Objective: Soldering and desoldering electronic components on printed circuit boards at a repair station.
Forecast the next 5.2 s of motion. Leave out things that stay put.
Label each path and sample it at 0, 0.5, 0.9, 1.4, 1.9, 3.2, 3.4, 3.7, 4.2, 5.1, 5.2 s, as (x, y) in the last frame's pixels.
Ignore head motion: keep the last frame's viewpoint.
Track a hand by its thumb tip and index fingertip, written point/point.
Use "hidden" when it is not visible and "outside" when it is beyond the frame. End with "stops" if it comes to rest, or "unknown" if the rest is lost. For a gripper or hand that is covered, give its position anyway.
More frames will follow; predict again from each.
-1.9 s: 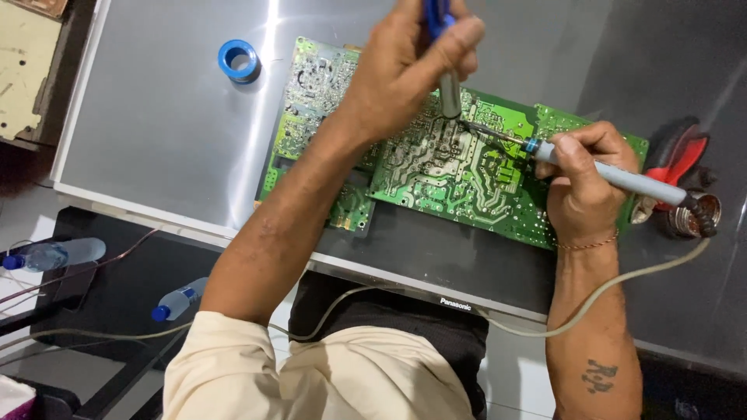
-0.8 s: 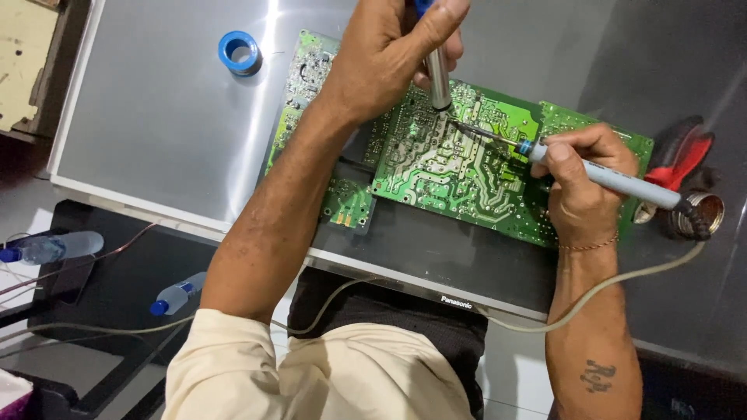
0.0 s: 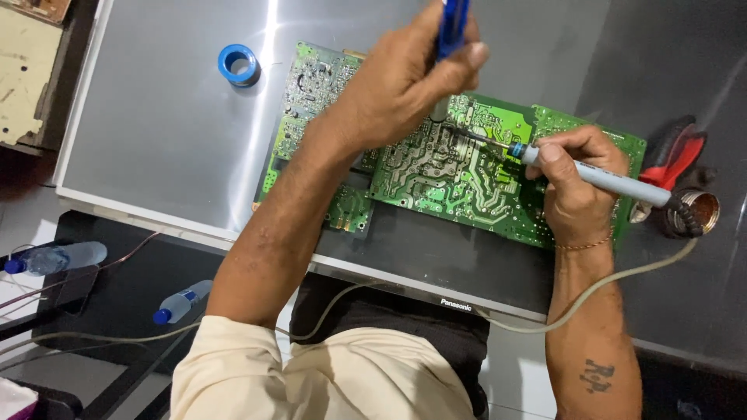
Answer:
blue and silver desoldering pump: (448, 49) (377, 43) (370, 46) (367, 46) (370, 45) (424, 48) (425, 47) (428, 47) (436, 52) (421, 38) (408, 28)
left hand: (477, 51)/(471, 53) outside/(380, 0) outside/(374, 28) outside/(405, 23) outside/(408, 28) (453, 20)/outside (454, 27)/outside (460, 35)/outside (466, 41)/(467, 8) (439, 9)/(440, 1) outside/(428, 2)
right hand: (548, 144)/(542, 146) (548, 144)/(543, 145) (537, 150)/(537, 144) (539, 148)/(538, 143) (540, 148)/(537, 143) (543, 149)/(541, 144) (564, 144)/(555, 143) (559, 145)/(552, 143) (558, 145)/(550, 144) (550, 141)/(544, 143) (550, 141)/(545, 144)

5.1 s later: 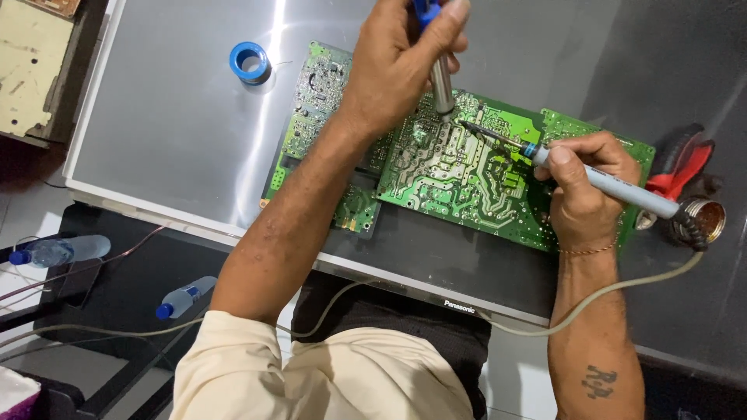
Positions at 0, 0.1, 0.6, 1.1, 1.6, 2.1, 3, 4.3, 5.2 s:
blue and silver desoldering pump: (433, 41) (420, 31) (453, 48) (458, 49) (457, 49) (456, 50) (456, 46) (471, 30) (444, 34)
left hand: (453, 13)/(453, 5) outside/(441, 6) (481, 44)/outside (486, 48)/(484, 18) (481, 49)/(480, 20) (481, 50)/(480, 22) (484, 44)/(478, 19) outside/(502, 24) outside

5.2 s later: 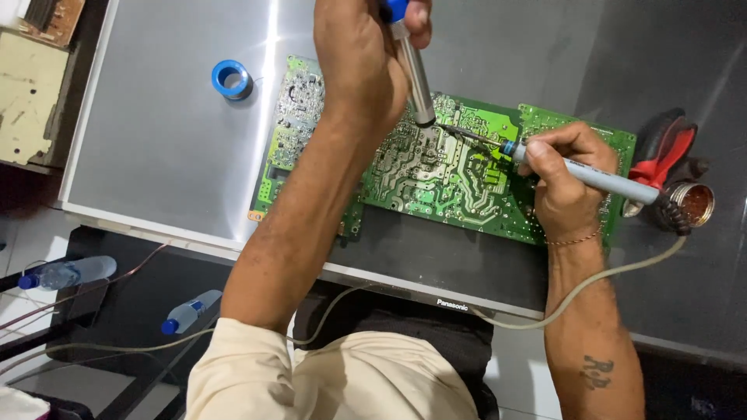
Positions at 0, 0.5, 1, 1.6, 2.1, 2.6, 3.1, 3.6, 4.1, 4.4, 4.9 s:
blue and silver desoldering pump: (405, 41) (373, 45) (374, 33) (404, 9) (393, 24) (409, 17) (389, 17) (410, 35) (412, 42) (418, 42) (411, 39)
left hand: outside outside/(402, 30) outside outside/(409, 49) outside/(400, 63) outside/(424, 11) outside (433, 7)/(432, 6) (432, 16)/(429, 19) (438, 25)/(438, 26) (429, 20)/(431, 25)

